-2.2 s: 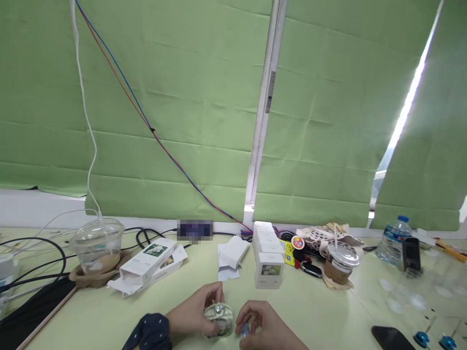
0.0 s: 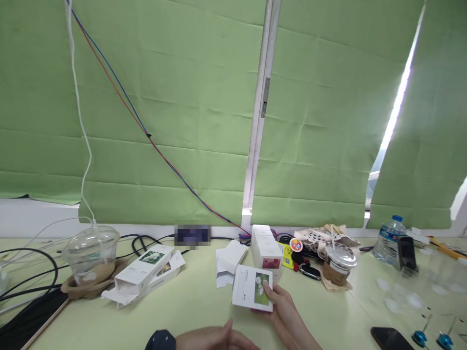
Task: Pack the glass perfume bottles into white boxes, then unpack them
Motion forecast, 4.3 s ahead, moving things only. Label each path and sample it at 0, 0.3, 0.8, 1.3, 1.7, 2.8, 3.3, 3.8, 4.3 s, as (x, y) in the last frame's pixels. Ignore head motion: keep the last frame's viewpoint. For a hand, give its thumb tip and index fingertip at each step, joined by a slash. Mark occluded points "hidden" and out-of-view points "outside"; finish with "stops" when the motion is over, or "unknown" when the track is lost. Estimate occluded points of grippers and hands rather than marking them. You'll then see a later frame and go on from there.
white box with green and white flower picture: (252, 289) (247, 293) (240, 300) (242, 303) (243, 304) (236, 296) (152, 253) (184, 279) (184, 279)
white cardboard insert: hidden hidden hidden hidden hidden (266, 309) (252, 298) (248, 308) (236, 305)
left hand: (232, 319)/outside (226, 290)/(232, 285) (228, 291)/(232, 282) (230, 287)/(227, 295) (229, 286)/(233, 294) (225, 273)/(220, 293) (131, 252)/(128, 241) (240, 342)/(241, 275) (229, 322)/(235, 284)
right hand: (264, 281)/(260, 282) (260, 286)/(260, 286) (255, 295)/(255, 296) (251, 293)/(247, 295) (252, 294)/(249, 296) (252, 292)/(251, 296) (256, 286)/(257, 289) (254, 291)/(247, 294) (251, 292)/(244, 297)

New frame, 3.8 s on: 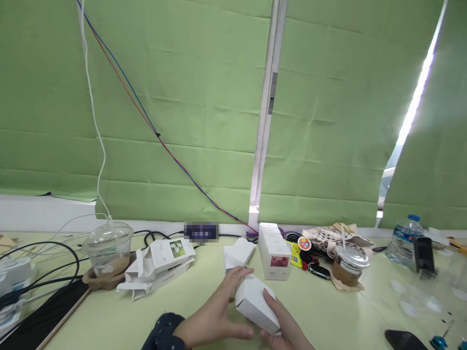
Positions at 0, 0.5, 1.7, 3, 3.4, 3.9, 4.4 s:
white cardboard insert: (257, 303) (245, 300) (247, 249) stops
round glass perfume bottle: hidden hidden (250, 299) (234, 322) (226, 335) (228, 345) hidden
small perfume cap: hidden hidden (268, 312) (257, 319) (257, 345) (256, 349) (256, 349)
left hand: (250, 336)/(250, 271) (240, 317)/(244, 280) (237, 285)/(242, 266) (236, 339)/(230, 310) outside/(234, 332) outside/(237, 347) (213, 344)/(241, 337)
right hand: (263, 287)/(255, 289) (259, 288)/(253, 293) (262, 287)/(260, 303) (253, 334)/(258, 313) outside/(249, 347) (263, 285)/(267, 289) (286, 270)/(285, 257)

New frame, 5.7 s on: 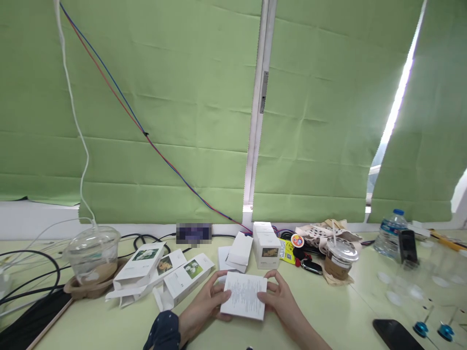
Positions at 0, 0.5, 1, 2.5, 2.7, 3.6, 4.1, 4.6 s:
white box with red flower picture: (244, 296) (242, 291) (244, 293) hidden (145, 254) (180, 256) stops
white cardboard insert: hidden hidden hidden (255, 292) (256, 292) (251, 294) (232, 264) (244, 232)
round glass perfume bottle: hidden hidden hidden hidden hidden hidden (258, 294) (254, 285)
left hand: (233, 290)/(229, 274) (233, 290)/(229, 285) (236, 294)/(235, 284) unknown
right hand: (256, 292)/(268, 282) (263, 282)/(271, 276) (263, 286)/(267, 288) (263, 279)/(259, 286) (262, 279)/(259, 286) (259, 280)/(247, 286) (260, 279)/(253, 285) (262, 277)/(259, 288)

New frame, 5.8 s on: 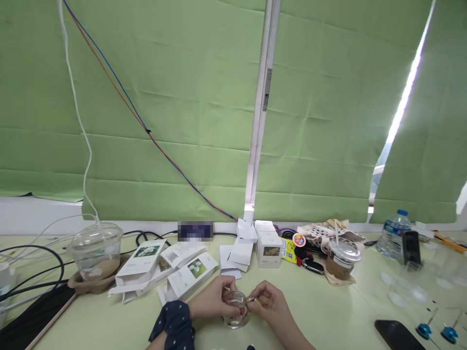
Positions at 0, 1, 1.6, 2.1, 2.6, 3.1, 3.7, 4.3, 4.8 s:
round glass perfume bottle: (235, 308) (219, 336) (222, 345) hidden hidden hidden hidden outside hidden
small perfume cap: (252, 299) (249, 338) (249, 333) stops
white box with yellow flower picture: (271, 254) (271, 254) (268, 254) (261, 267) (246, 286) stops
left hand: (243, 318)/(233, 297) (205, 340)/(217, 321) (209, 349)/(219, 340) (219, 331)/(222, 317) (241, 288)/(243, 281) (239, 278)/(242, 279) (234, 272)/(236, 298) (232, 270)/(238, 296) (232, 276)/(231, 289)
right hand: (249, 304)/(255, 298) (249, 318)/(251, 317) (274, 256)/(266, 238) (270, 270)/(266, 260) (254, 282)/(256, 281) (255, 283)/(255, 279) (253, 279)/(253, 279) (253, 280)/(256, 277) (257, 278)/(257, 275)

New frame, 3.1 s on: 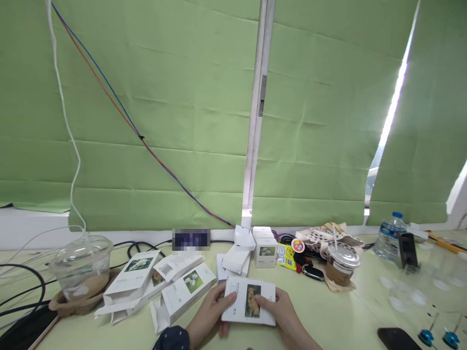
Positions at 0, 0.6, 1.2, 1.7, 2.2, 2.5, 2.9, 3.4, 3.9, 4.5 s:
white box with yellow flower picture: (249, 301) (247, 299) (246, 304) (247, 302) (248, 296) (241, 285) (187, 250) (155, 261) (132, 272) (132, 272)
white cardboard insert: hidden hidden hidden hidden hidden (272, 302) (257, 294) (258, 294) (255, 297) (245, 289)
left hand: (238, 291)/(241, 291) (233, 284)/(235, 312) (230, 283)/(238, 311) (231, 289)/(230, 303) unknown
right hand: (255, 296)/(255, 290) (253, 291)/(253, 290) (253, 293)/(256, 288) (257, 290)/(257, 286) (257, 287)/(254, 284) (266, 279)/(261, 278) (264, 281)/(261, 280) (263, 280)/(261, 281) (261, 278)/(253, 284) (260, 279)/(250, 285)

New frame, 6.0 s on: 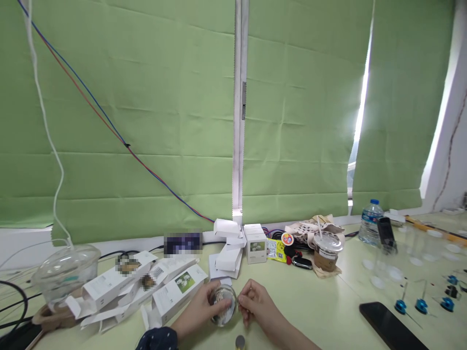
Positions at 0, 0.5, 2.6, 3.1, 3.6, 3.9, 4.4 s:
round glass perfume bottle: (223, 304) (216, 312) hidden hidden hidden hidden hidden
small perfume cap: (240, 302) (234, 313) hidden hidden hidden hidden hidden
white box with light green flower picture: (257, 249) (257, 249) (257, 249) (256, 249) (252, 255) (249, 267) (226, 294)
left hand: (232, 299)/(230, 299) (225, 307)/(220, 306) unknown
right hand: (237, 295)/(243, 298) (233, 312)/(239, 308) unknown

